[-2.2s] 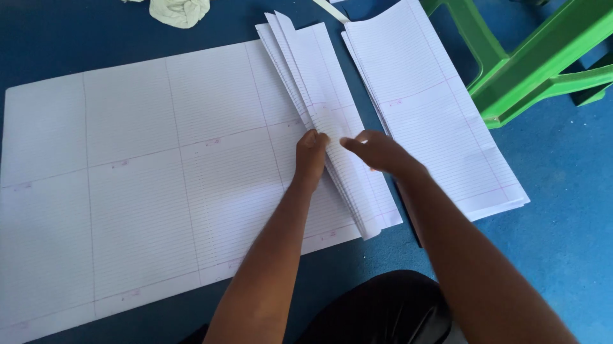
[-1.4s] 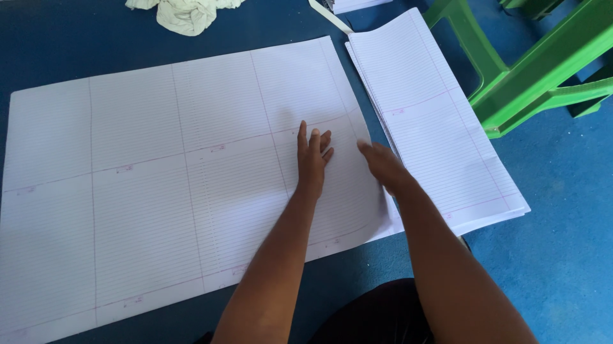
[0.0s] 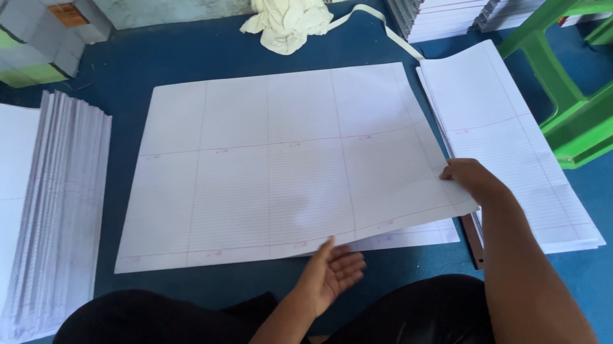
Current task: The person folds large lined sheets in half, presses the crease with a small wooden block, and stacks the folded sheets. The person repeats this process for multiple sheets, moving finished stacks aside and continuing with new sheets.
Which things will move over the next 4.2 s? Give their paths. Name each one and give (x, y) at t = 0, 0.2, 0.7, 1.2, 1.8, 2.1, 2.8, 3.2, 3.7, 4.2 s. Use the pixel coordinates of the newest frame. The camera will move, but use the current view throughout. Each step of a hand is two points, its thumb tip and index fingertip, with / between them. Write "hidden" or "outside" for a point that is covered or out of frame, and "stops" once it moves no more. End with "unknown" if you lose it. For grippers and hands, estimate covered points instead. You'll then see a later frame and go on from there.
bunch of large lined sheets: (278, 161) (279, 159) (280, 154) (278, 156) (281, 157) (283, 157) (282, 156) (281, 155) (297, 151) (342, 142)
left hand: (331, 237)/(351, 251) (296, 243)/(309, 245) (214, 226)/(219, 228) (120, 208)/(132, 215) (148, 213)/(128, 224) (159, 213)/(137, 219) (143, 203)/(138, 205) (141, 205)/(138, 206) (150, 200)/(146, 197) (190, 190)/(188, 189)
right hand: (443, 175)/(446, 176) (442, 175)/(441, 170) (439, 178)/(442, 172) (441, 177)/(444, 173) (443, 163)/(447, 179) (432, 162)/(447, 170) (449, 166)/(456, 173) (444, 151)/(452, 155) (467, 126)/(473, 134) (512, 108)/(517, 113)

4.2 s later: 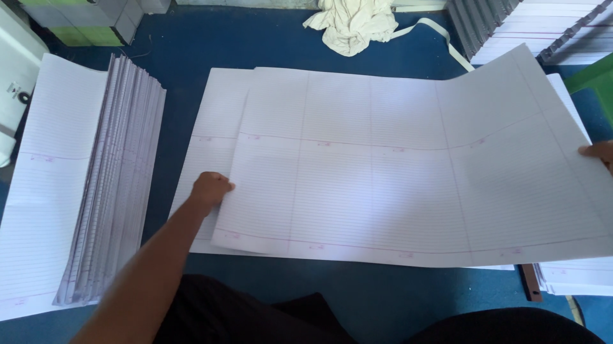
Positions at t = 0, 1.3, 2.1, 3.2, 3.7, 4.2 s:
bunch of large lined sheets: (393, 162) (362, 166) (354, 167) (334, 165) (329, 164) (326, 166)
left hand: (232, 186)/(229, 184) (260, 192)/(256, 184) (314, 179)/(311, 182) (264, 171)/(261, 172) (255, 170)/(256, 172) (254, 174)/(251, 177)
right hand: (572, 156)/(574, 162) (363, 171)/(369, 179) (312, 185)/(317, 195) (388, 183)/(406, 163) (382, 183)/(402, 163) (399, 172)/(405, 162)

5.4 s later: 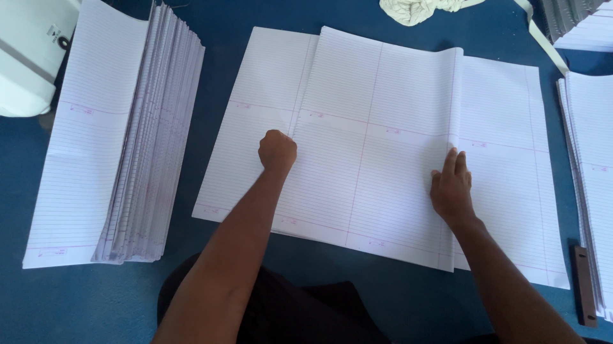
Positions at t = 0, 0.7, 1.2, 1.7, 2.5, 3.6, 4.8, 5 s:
small dark wooden block: (584, 286) (584, 286) (584, 286) (584, 286) (573, 262) (484, 178) (468, 159) (467, 148)
left hand: (288, 140)/(286, 145) (312, 149)/(302, 147) (331, 180)/(308, 144) (330, 181)/(308, 141) (328, 181)/(314, 136) (329, 182)/(319, 138) stops
right hand: (434, 171)/(455, 150) (435, 171)/(457, 148) (527, 210)/(533, 206) (571, 254)/(583, 257) (557, 234)/(571, 237) (484, 179)/(477, 166) (469, 168)/(454, 152) (470, 163)/(455, 143)

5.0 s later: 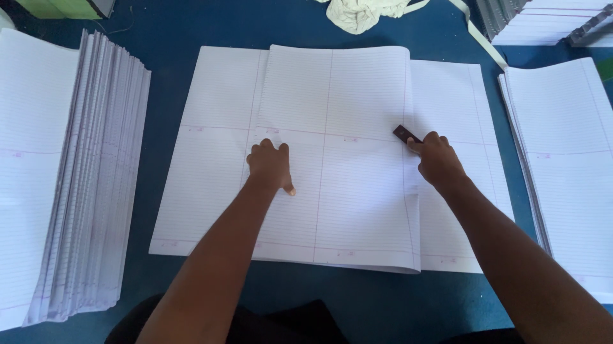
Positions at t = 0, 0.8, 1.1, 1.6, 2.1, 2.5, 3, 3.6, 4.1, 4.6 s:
small dark wooden block: (420, 147) (414, 101) (413, 87) (413, 75) (414, 90) (412, 118) (415, 145) (419, 181) (419, 218) (420, 248)
left hand: (291, 195)/(278, 155) (291, 197)/(277, 152) (291, 197)/(277, 151) (290, 197)/(276, 148) (289, 199)/(276, 150) (290, 198)/(274, 153) (290, 191)/(273, 169) (291, 183)/(275, 174) stops
right hand: (426, 160)/(410, 142) (417, 113)/(407, 97) (418, 99)/(409, 85) (417, 86)/(410, 71) (421, 98)/(415, 80) (419, 129)/(409, 111) (424, 152)/(409, 135) (429, 186)/(411, 172) (431, 219)/(410, 205) (429, 249)/(407, 231)

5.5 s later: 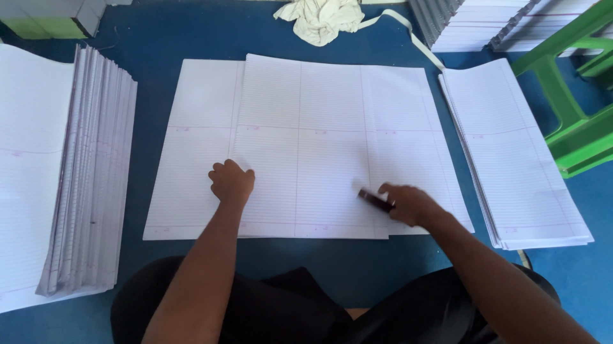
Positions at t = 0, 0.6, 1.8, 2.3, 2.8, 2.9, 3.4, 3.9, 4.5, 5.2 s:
bunch of large lined sheets: (306, 144) (308, 144) (314, 146) (305, 146) (304, 143) (302, 142) (294, 142) (289, 142) stops
small dark wooden block: (385, 205) (433, 189) (426, 187) stops
left hand: (250, 174)/(236, 175) (236, 173)/(233, 168) (254, 176)/(253, 168) (258, 174)/(252, 166) (258, 176)/(253, 162) (258, 178)/(258, 163) (281, 179)/(250, 167) (272, 183)/(250, 170) (263, 176)/(251, 169) (255, 174)/(249, 171)
right hand: (396, 214)/(384, 192) (428, 192)/(436, 180) (362, 158)/(370, 159) (329, 166)/(335, 168) (322, 180)/(339, 150) (317, 180)/(334, 150) (297, 187)/(310, 158) (301, 174)/(304, 158) (309, 162)/(318, 146) (305, 165)/(315, 147)

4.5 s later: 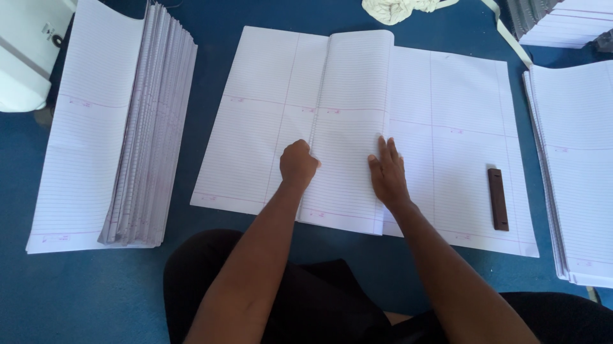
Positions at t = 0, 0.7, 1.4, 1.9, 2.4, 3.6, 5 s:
small dark wooden block: (498, 199) (498, 199) (498, 199) (498, 199) (498, 199) (501, 203) (379, 152)
left hand: (319, 162)/(308, 153) (312, 159)/(306, 155) (311, 160)/(305, 154) (304, 152)/(306, 155) (310, 150)/(312, 140) (321, 145)/(325, 130) (323, 160)/(326, 129)
right hand: (372, 155)/(383, 137) (367, 157)/(380, 138) (363, 160)/(379, 138) (358, 163)/(377, 138) (358, 163)/(375, 139) (491, 205)/(507, 210) (392, 165)/(373, 153)

